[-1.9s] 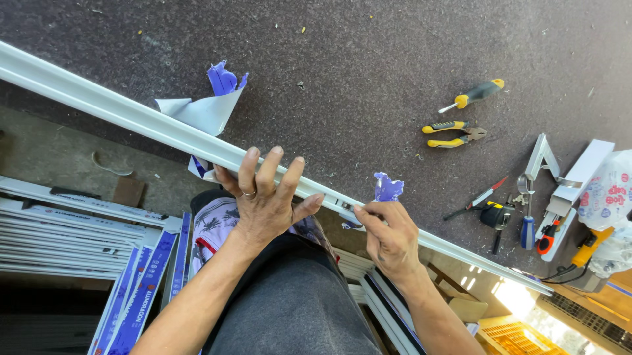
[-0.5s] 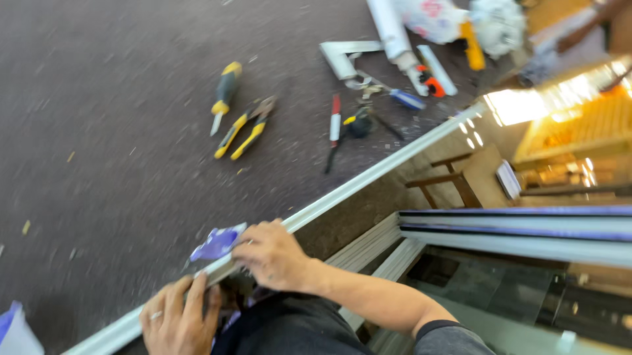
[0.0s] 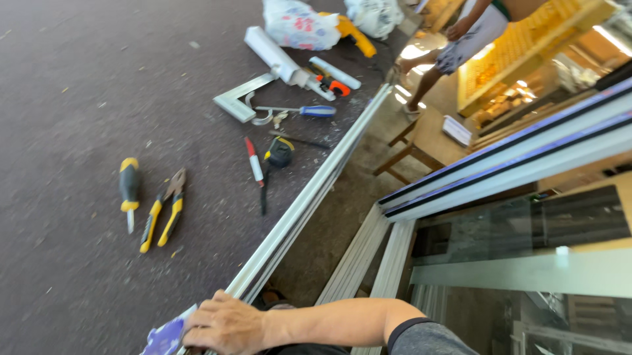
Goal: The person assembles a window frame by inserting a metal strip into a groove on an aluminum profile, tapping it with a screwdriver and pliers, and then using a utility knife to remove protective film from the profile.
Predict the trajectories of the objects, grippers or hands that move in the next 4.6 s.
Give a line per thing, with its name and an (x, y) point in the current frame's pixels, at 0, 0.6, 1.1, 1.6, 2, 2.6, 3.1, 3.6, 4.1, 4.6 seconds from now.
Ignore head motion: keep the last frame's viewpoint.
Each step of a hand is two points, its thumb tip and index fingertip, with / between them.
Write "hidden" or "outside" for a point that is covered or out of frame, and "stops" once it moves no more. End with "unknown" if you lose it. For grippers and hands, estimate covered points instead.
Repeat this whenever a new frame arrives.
long white aluminum profile: (188, 340) (195, 347) (187, 347) (183, 352) outside outside outside outside outside outside
small metal strip: hidden hidden (195, 336) (177, 354) outside outside outside outside outside outside
right hand: (197, 347)/(189, 342) (218, 329)/(214, 316) (213, 327)/(217, 311) (211, 330)/(216, 312) (209, 331)/(214, 315) (209, 338)/(215, 321) stops

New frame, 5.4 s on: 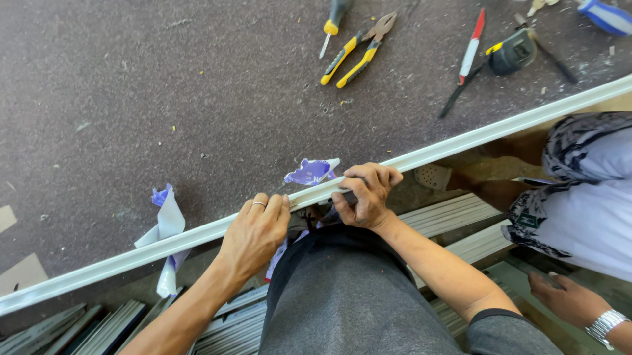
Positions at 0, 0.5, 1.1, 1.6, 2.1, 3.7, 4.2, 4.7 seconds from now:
long white aluminum profile: (286, 204) (295, 199) (291, 202) (320, 192) (292, 202) hidden hidden (284, 201)
small metal strip: hidden hidden (289, 153) (370, 104) stops
left hand: (279, 220)/(284, 197) (283, 186)/(284, 176) (275, 162)/(276, 146) (361, 112)/(362, 102) (343, 129)/(338, 98) unknown
right hand: (332, 192)/(341, 183) (330, 188)/(343, 178) (331, 187)/(344, 177) (354, 209)/(356, 194) (395, 194)/(400, 183) (441, 128)/(445, 122) (436, 129)/(437, 120) (513, 83)/(513, 77)

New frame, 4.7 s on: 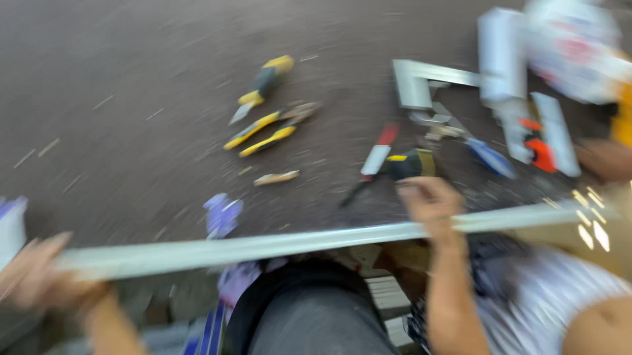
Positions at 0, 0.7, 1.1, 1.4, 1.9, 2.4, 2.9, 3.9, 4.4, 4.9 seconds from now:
long white aluminum profile: (133, 261) (117, 266) (133, 264) (107, 265) (85, 268) (108, 281) (99, 269) stops
yellow and black screwdriver: (263, 86) (263, 86) (263, 86) (263, 86) (263, 86) (263, 86) (259, 74) (157, 217) (141, 246) (148, 263)
yellow-handled pliers: (275, 128) (275, 128) (275, 128) (275, 128) (275, 128) (275, 128) (262, 144) (208, 332) outside outside
left hand: (28, 267)/(47, 237) (29, 279)/(44, 246) (42, 264)/(52, 242) (28, 255)/(23, 236) (42, 267)/(38, 250) (80, 272)/(75, 263) (257, 96)/(247, 81) (135, 245)/(151, 204) (130, 267)/(140, 225) (128, 283)/(147, 248)
right hand: (407, 192)/(409, 186) (437, 174)/(450, 165) (374, 184)/(373, 168) (365, 187)/(366, 174) (301, 214)/(297, 203) (285, 197)/(284, 186) (246, 140)/(260, 117) outside/(230, 334) outside outside

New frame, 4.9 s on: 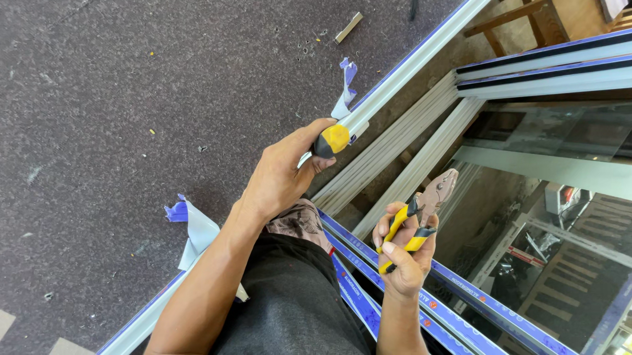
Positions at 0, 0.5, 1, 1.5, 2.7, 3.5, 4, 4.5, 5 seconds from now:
yellow and black screwdriver: (326, 144) (342, 152) (338, 148) (337, 144) (336, 139) (343, 141) (345, 144) (346, 144) (351, 139)
yellow-handled pliers: (418, 217) (403, 211) (429, 167) (548, 194) (509, 180) (476, 180) (586, 214) (389, 146) (592, 192)
left hand: (331, 162)/(332, 121) (332, 167)/(350, 130) (324, 163)/(350, 131) (336, 164)/(349, 128) (338, 160)/(341, 117) (340, 159)/(340, 117) (342, 164)/(343, 121) (343, 164)/(348, 121) (345, 159)/(349, 119)
right hand: (390, 247)/(421, 201) (384, 236)/(414, 188) (429, 200)/(442, 159) (406, 191)/(414, 129) (445, 193)/(493, 153) (428, 195)/(463, 151) (454, 183)/(484, 134) (408, 171)/(413, 117) (511, 187)/(576, 149)

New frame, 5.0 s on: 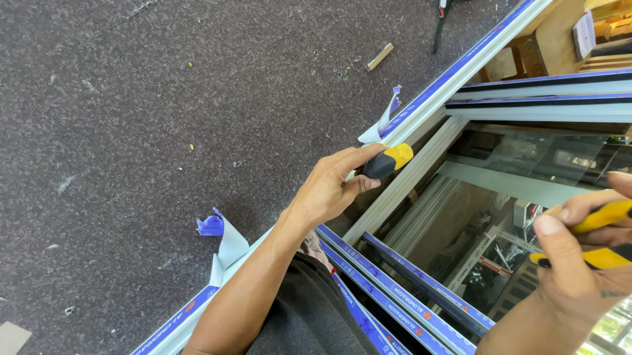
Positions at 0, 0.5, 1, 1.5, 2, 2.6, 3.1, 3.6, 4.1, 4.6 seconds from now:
yellow and black screwdriver: (382, 164) (384, 168) (385, 170) (360, 172) (322, 221) (327, 227) (330, 226) (337, 214) (347, 197) (359, 195)
yellow-handled pliers: (607, 237) (604, 257) (439, 178) (546, 239) (512, 260) (496, 261) (487, 258) (423, 240) (528, 260) (450, 247)
left hand: (378, 183)/(385, 147) (379, 186)/(388, 151) (379, 186)/(388, 150) (362, 193)/(362, 151) (332, 224)/(331, 196) (341, 235)/(332, 198) (342, 229)/(334, 195) (326, 216)/(348, 191) (323, 200)/(357, 179) (333, 202)/(368, 181)
right hand: (534, 224)/(593, 198) (477, 203)/(507, 172) (441, 208)/(452, 167) (493, 230)/(525, 211) (460, 250)/(488, 233) (453, 252)/(479, 240) (442, 250)/(473, 236) (400, 250)/(421, 221) (463, 249)/(513, 222) (427, 239)/(439, 225)

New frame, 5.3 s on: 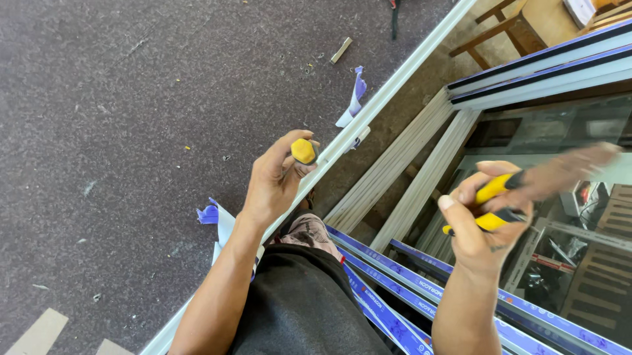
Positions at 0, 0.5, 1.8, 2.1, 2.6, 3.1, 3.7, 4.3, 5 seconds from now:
yellow and black screwdriver: (304, 154) (327, 161) (360, 151) (341, 137) (363, 156) (359, 148) (340, 136) (349, 138) (359, 141)
yellow-handled pliers: (518, 194) (470, 184) (459, 165) (498, 170) (478, 181) (440, 161) (503, 171) (482, 150) (401, 136)
left hand: (312, 164)/(310, 136) (326, 172)/(330, 141) (337, 164)/(361, 132) (331, 156)/(345, 120) (339, 166)/(363, 134) (342, 163)/(364, 128) (332, 155)/(344, 118) (347, 157)/(348, 118) (355, 159)/(355, 122)
right hand: (451, 203)/(485, 175) (420, 195)/(446, 169) (431, 191)/(442, 160) (447, 188)/(468, 161) (432, 199)/(454, 172) (422, 188)/(439, 154) (446, 184)/(468, 161) (434, 176)/(451, 141) (429, 146)/(418, 110)

